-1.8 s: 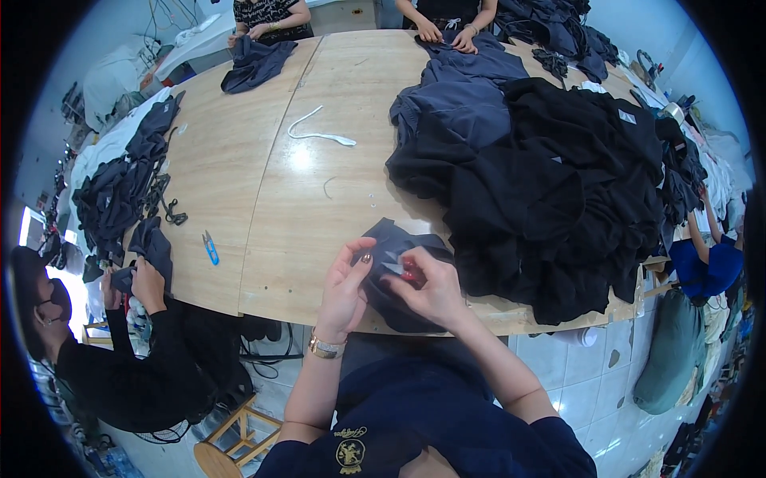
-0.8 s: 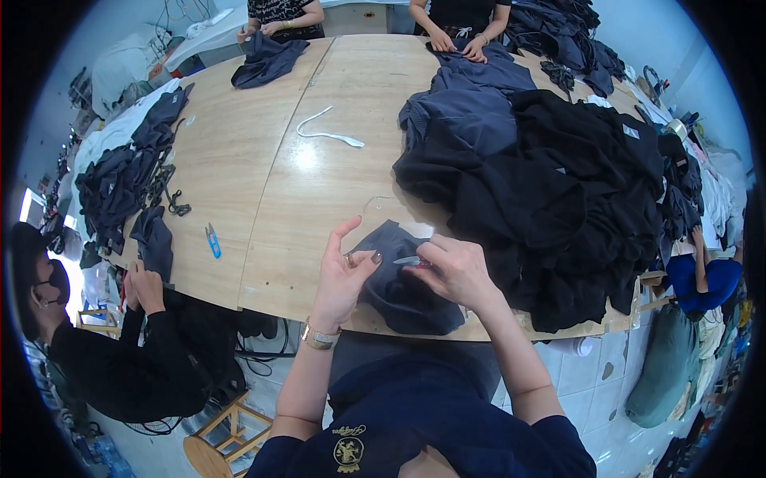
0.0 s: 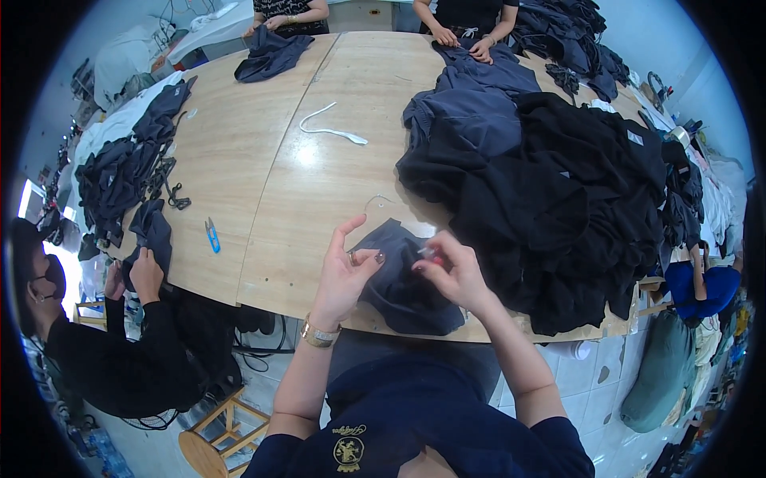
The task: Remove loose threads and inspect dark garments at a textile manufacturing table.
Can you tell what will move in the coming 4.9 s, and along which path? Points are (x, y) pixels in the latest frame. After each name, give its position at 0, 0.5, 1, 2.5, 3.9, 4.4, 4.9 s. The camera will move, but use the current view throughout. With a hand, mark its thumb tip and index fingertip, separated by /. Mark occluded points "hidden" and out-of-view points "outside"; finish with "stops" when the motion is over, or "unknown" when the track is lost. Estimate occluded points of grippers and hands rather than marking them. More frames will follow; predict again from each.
dark gray shorts: (402, 282) (406, 280) (395, 273) (400, 261) (397, 258) (399, 263) (398, 275)
red thread snips: (431, 256) (463, 229) hidden (419, 285) (410, 276) (424, 272) (459, 274)
left hand: (380, 258)/(361, 219) (369, 253)/(348, 224) (362, 251)/(345, 230) (387, 270)/(385, 264) (391, 276)/(395, 267) (387, 276)/(390, 267) (355, 269)/(348, 253)
right hand: (414, 266)/(427, 257) (450, 237)/(446, 247) (401, 263)/(401, 270) (411, 294)/(426, 287) (404, 283)/(419, 282) (415, 273)/(423, 280) (429, 285)/(454, 282)

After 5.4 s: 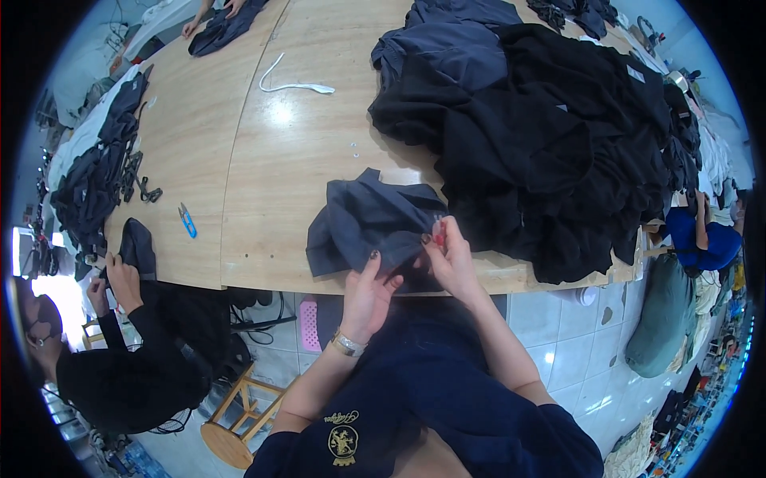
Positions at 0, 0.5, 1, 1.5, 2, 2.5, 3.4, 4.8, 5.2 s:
dark gray shorts: (378, 227) (372, 222) (364, 223) (370, 227) (355, 210) (337, 209) (360, 221) (338, 246) (340, 243)
red thread snips: (439, 234) (427, 235) (490, 206) (442, 201) (432, 118) (466, 237) (465, 244) (430, 218) (471, 219)
left hand: (376, 254)/(385, 248) (363, 243)/(372, 229) (247, 235)/(279, 205) (309, 216)/(278, 209) (237, 192)/(241, 198) (214, 241)/(215, 242) (282, 230)/(275, 221) (392, 229)/(390, 214) (384, 226)/(385, 216)
right hand: (426, 240)/(431, 235) (408, 244)/(422, 233) (457, 205)/(475, 212) (434, 209)/(446, 201) (432, 139)/(436, 125) (447, 244)/(463, 232) (450, 248)/(461, 242) (403, 225)/(416, 210) (441, 213)/(459, 219)

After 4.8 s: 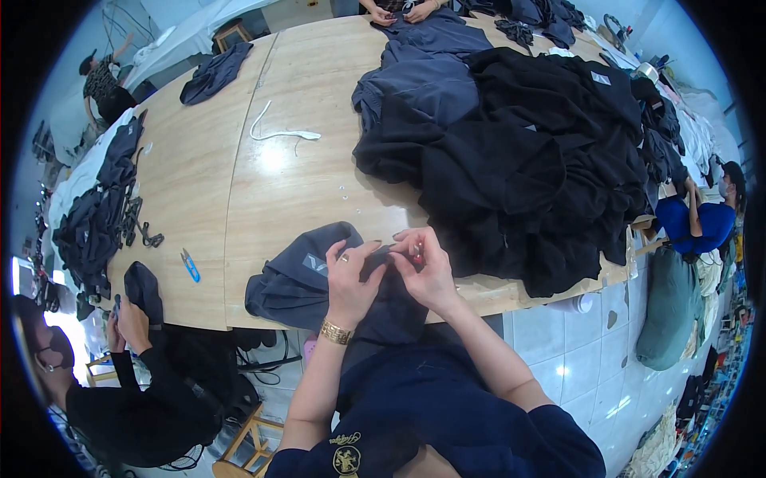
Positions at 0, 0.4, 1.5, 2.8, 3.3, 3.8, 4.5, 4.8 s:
red thread snips: (416, 251) (454, 247) (420, 271) (410, 279) (400, 284) (408, 278) stops
left hand: (382, 264)/(378, 250) (375, 262)/(374, 253) (376, 280)/(375, 270) (371, 276)/(369, 274) (369, 275)/(366, 272) (378, 280)/(371, 267) stops
right hand: (392, 259)/(402, 245) (425, 245)/(442, 248) (402, 277)/(409, 270) (403, 287)/(419, 284) (395, 292)/(411, 289) (401, 286)/(415, 282) (405, 278)/(402, 264) (399, 286)/(409, 276)

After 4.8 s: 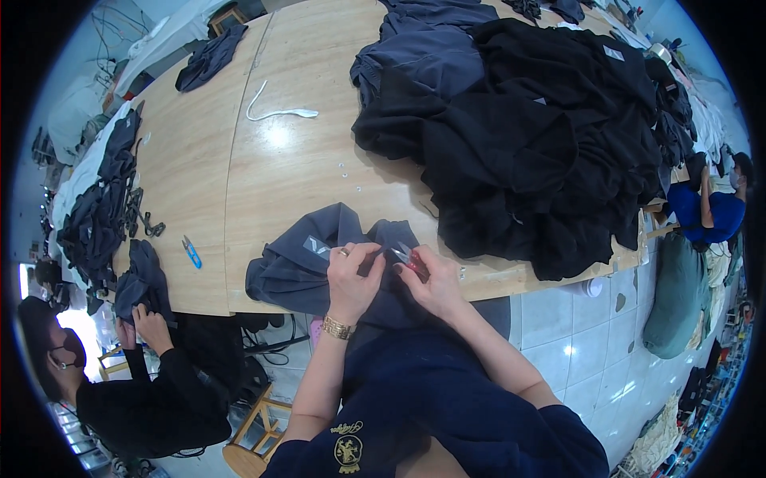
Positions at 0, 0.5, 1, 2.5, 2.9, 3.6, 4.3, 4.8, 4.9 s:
dark gray shorts: (340, 268) (340, 270) (343, 265) (350, 257) (354, 258) (346, 259) (350, 256) (349, 264) (350, 265)
red thread snips: (408, 259) (391, 252) (423, 242) (460, 216) (466, 217) (405, 239) (428, 226) (391, 227) (388, 227)
left hand: (379, 256)/(376, 249) (376, 252)/(373, 245) (382, 240)/(377, 236) (382, 253)/(373, 240) (308, 256)/(305, 272) (369, 262)/(352, 256) (344, 199)/(338, 188) (341, 208)/(338, 211) (342, 209)/(338, 212)
right hand: (402, 267)/(412, 257) (396, 253)/(389, 237) (404, 245)/(412, 244) (449, 223)/(459, 229) (455, 220)/(464, 232) (391, 251)/(402, 247) (410, 232)/(425, 229) (383, 238)/(401, 235) (383, 238)/(400, 235)

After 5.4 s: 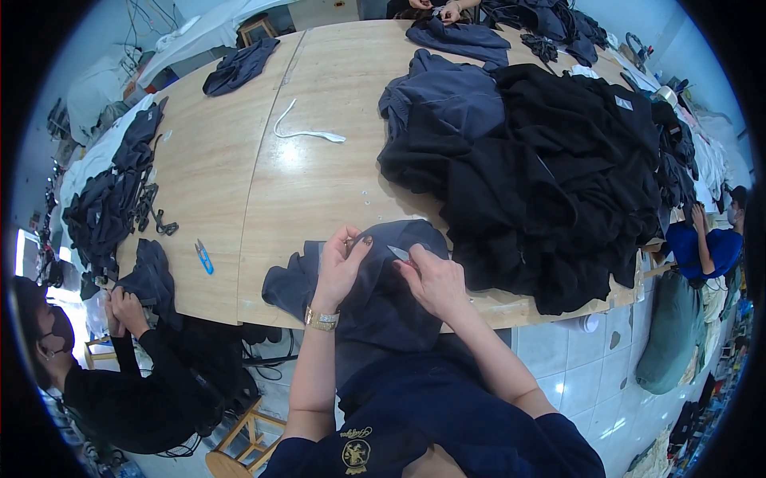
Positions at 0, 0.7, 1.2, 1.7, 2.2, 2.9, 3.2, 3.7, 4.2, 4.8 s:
dark gray shorts: (369, 290) (367, 296) (367, 297) (369, 296) (364, 296) (365, 296) (365, 296) (366, 296) (366, 291) (352, 291)
red thread snips: (403, 256) (415, 239) (419, 241) (414, 245) (428, 241) (412, 257) (409, 262) (414, 256) (450, 238) (424, 247)
left hand: (369, 240)/(365, 242) (375, 247)/(369, 249) (378, 246)/(372, 249) (379, 251)/(373, 252) (398, 268)/(399, 243) (390, 261)/(389, 251) (390, 259)/(389, 249) (391, 261)/(390, 250) (310, 270)/(305, 267) (429, 311)/(427, 296)
right hand: (400, 265)/(416, 264) (392, 246)/(410, 254) (404, 240)/(402, 243) (399, 247)/(404, 254) (414, 243)/(410, 256) (410, 262)/(419, 266) (407, 268)/(419, 270) (409, 262)/(421, 264) (430, 240)/(447, 251) (402, 271)/(420, 261)

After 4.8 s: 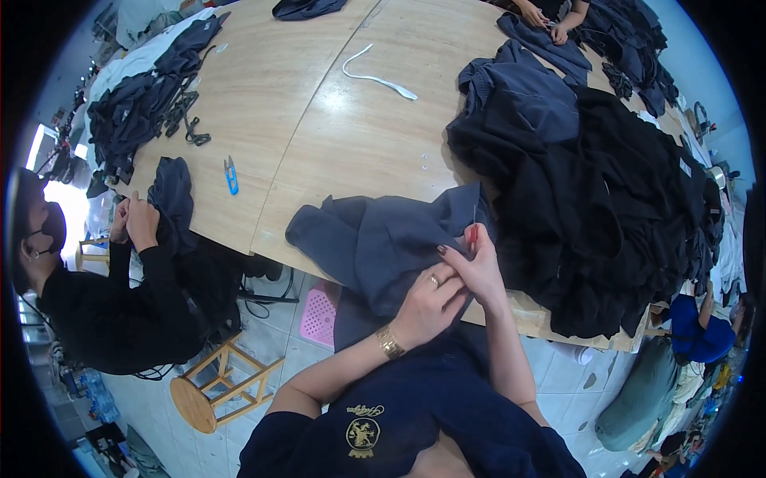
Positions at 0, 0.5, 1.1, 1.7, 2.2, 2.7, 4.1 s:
dark gray shorts: (389, 251) (412, 248) (420, 241) stops
red thread snips: (474, 229) (518, 234) (483, 264) (474, 260) (447, 256) (457, 260) (445, 256)
left hand: (461, 294)/(465, 279) (384, 243)/(399, 244) (418, 237)/(436, 235) (421, 245)/(429, 235) (422, 250)/(427, 240) (418, 248)/(425, 239) (405, 240)/(420, 240)
right hand: (445, 246)/(466, 242) (473, 244)/(498, 247) (456, 256)/(477, 250) (459, 276)/(475, 274) (442, 266)/(462, 265) (446, 261)/(457, 248) (436, 266)/(454, 267)

